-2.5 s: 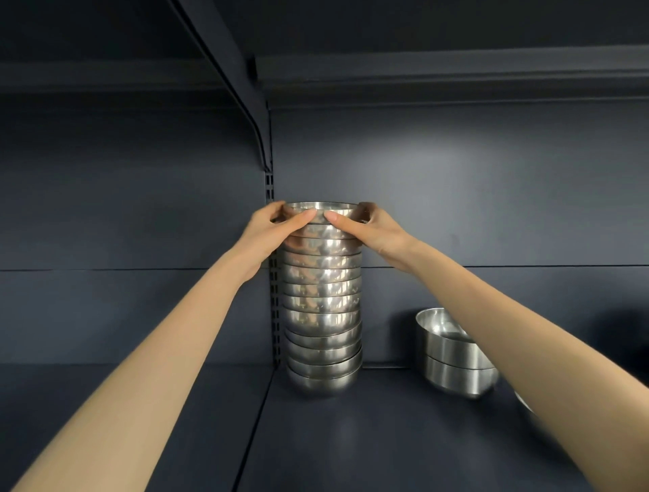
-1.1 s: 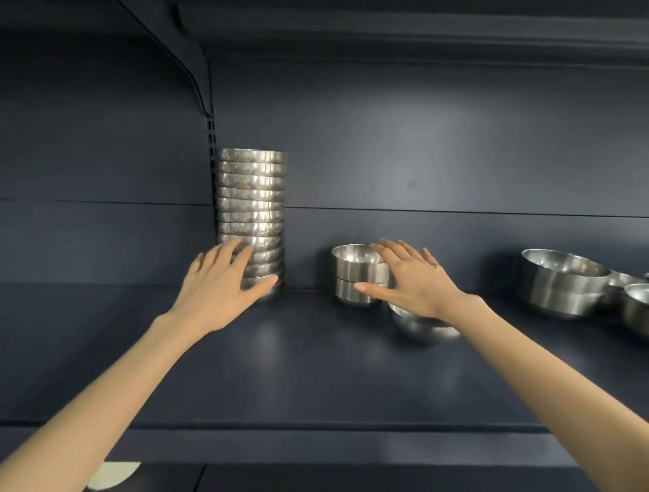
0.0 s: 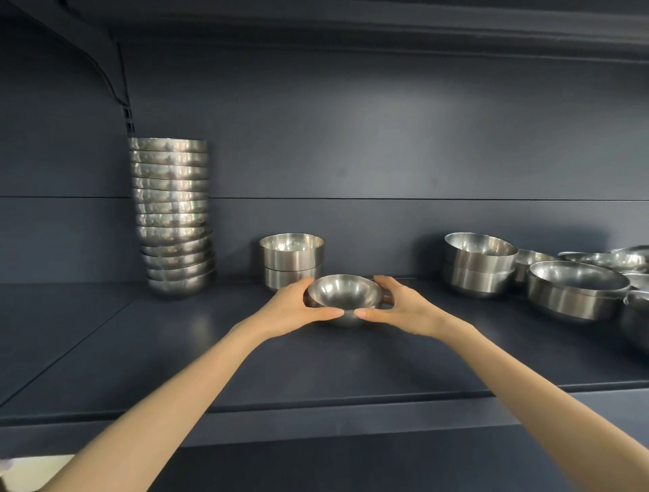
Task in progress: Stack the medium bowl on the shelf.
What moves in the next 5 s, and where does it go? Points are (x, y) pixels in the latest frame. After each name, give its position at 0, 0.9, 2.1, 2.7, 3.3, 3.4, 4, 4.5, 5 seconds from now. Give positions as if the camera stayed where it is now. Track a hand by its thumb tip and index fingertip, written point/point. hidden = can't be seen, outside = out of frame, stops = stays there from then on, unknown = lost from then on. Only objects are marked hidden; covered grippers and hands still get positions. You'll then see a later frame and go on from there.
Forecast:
small rounded steel bowl: (345, 298) (288, 213) (165, 129) (161, 131) (170, 131) stops
left hand: (342, 314)/(330, 297) (272, 221)/(259, 191) (132, 112)/(145, 124) (133, 119)/(146, 129) (113, 161)/(101, 146) (120, 187)/(104, 164) (203, 275)/(183, 238) (304, 298)/(288, 258) (388, 299)/(372, 261)
right hand: (356, 314)/(367, 284) (280, 223)/(305, 197) (156, 120)/(172, 129) (153, 124)/(183, 134) (202, 171)/(236, 147) (215, 197)/(242, 165) (311, 274)/(331, 234) (388, 303)/(410, 263) (458, 315)/(493, 273)

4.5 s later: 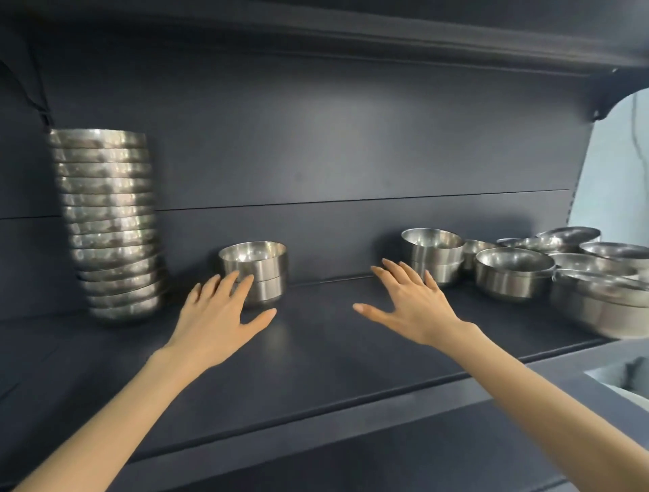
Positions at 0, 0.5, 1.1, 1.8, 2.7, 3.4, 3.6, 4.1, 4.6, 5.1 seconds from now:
pair of nested straight-sided steel bowls: (432, 255) (432, 255) (432, 255) (405, 260) (364, 270) (363, 267) (354, 236) (269, 202) (252, 229) (252, 234)
left hand: (274, 311)/(250, 270) (356, 301)/(336, 264) (405, 238)/(392, 225) (398, 241)/(387, 234) (376, 266)/(345, 247) (367, 265)/(345, 242) (354, 237)/(341, 214) (257, 203)/(243, 187) (237, 228)/(229, 217) (244, 243)/(219, 217)
right hand: (357, 304)/(373, 263) (421, 308)/(447, 265) (423, 260)/(458, 228) (414, 255)/(446, 236) (382, 266)/(395, 239) (380, 265)/(386, 242) (370, 237)/(373, 215) (271, 203)/(288, 184) (248, 225)/(269, 211) (252, 258)/(275, 222)

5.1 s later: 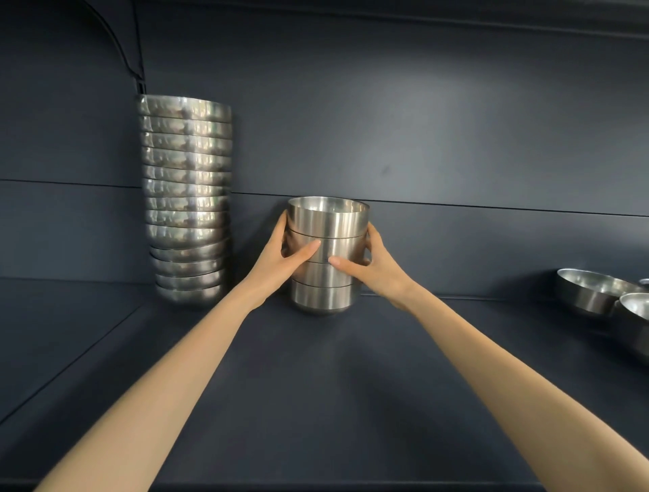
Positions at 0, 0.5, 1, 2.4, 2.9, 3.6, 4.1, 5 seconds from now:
left hand: (320, 242)/(296, 207) (320, 247)/(292, 220) (288, 331)/(277, 273) (550, 377)/(492, 301) outside outside outside outside
right hand: (327, 260)/(355, 221) (328, 268)/(356, 229) (355, 321)/(379, 272) outside outside outside outside outside

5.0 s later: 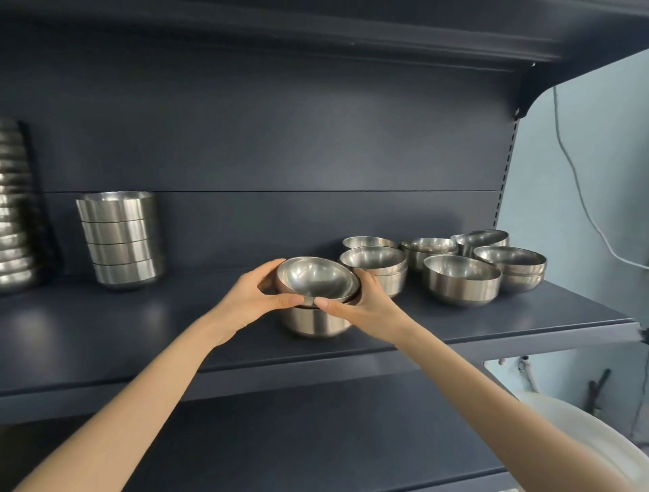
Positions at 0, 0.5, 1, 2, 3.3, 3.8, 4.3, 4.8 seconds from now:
shallow rounded steel bowl: (316, 281) (279, 259) (196, 223) (91, 185) (201, 262) (213, 266) stops
straight-sided steel bowl: (316, 318) (294, 297) stops
left hand: (303, 301)/(300, 263) (268, 284)/(268, 247) (188, 246)/(182, 207) (71, 194)/(73, 174) (182, 269)/(176, 265) (195, 275)/(194, 268) (161, 267)/(157, 247) (88, 291)/(91, 262)
right hand: (310, 303)/(330, 277) (286, 285)/(312, 248) (205, 248)/(239, 203) (89, 194)/(142, 172) (189, 269)/(231, 250) (196, 276)/(240, 261) (194, 258)/(238, 240) (132, 293)/(169, 247)

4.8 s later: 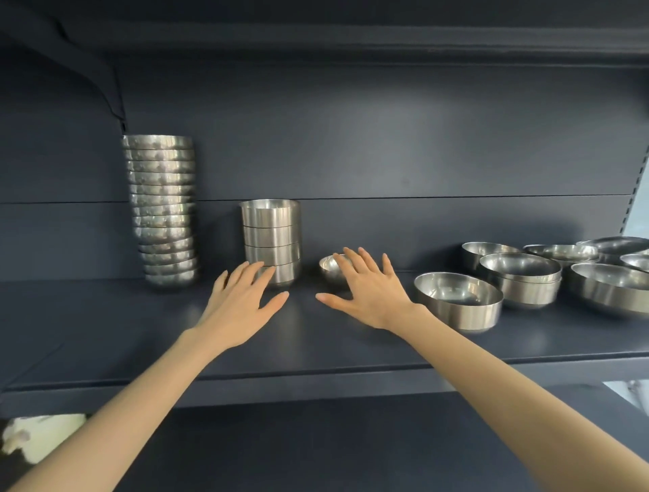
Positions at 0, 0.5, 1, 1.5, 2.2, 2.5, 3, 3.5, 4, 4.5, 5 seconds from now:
straight-sided steel bowl: (458, 301) (458, 301) (458, 301) (466, 300) (410, 265) (345, 250) (272, 221) (266, 174) (269, 188) (267, 195) (263, 194)
left hand: (288, 289)/(272, 263) (335, 309)/(317, 277) (450, 299)/(417, 270) (469, 312)/(433, 280) (407, 285)/(379, 247) (340, 261)/(323, 224) (258, 229)/(250, 194) (254, 177)/(241, 154) (258, 184)/(247, 172) (259, 202)/(243, 184) (256, 213)/(239, 191)
right hand: (320, 292)/(336, 251) (392, 309)/(413, 264) (463, 308)/(475, 265) (478, 317)/(477, 281) (428, 286)/(429, 240) (360, 268)/(370, 230) (275, 239)/(309, 203) (265, 177)/(291, 160) (272, 184)/(289, 175) (273, 197)/(288, 188) (269, 201)/(283, 193)

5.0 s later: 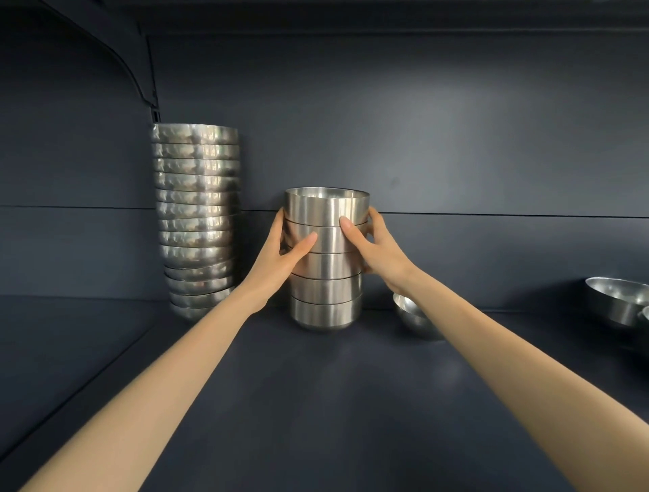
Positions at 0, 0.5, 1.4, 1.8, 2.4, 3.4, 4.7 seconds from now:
shallow rounded steel bowl: outside outside outside outside outside outside (550, 302)
left hand: (319, 234)/(294, 201) (313, 268)/(287, 235) (352, 382)/(343, 300) (487, 397)/(432, 304) outside/(626, 309) outside (608, 344)/(520, 278)
right hand: (337, 218)/(350, 205) (338, 254)/(356, 223) (463, 387)/(492, 318) (599, 402)/(632, 328) outside outside (590, 338)/(572, 283)

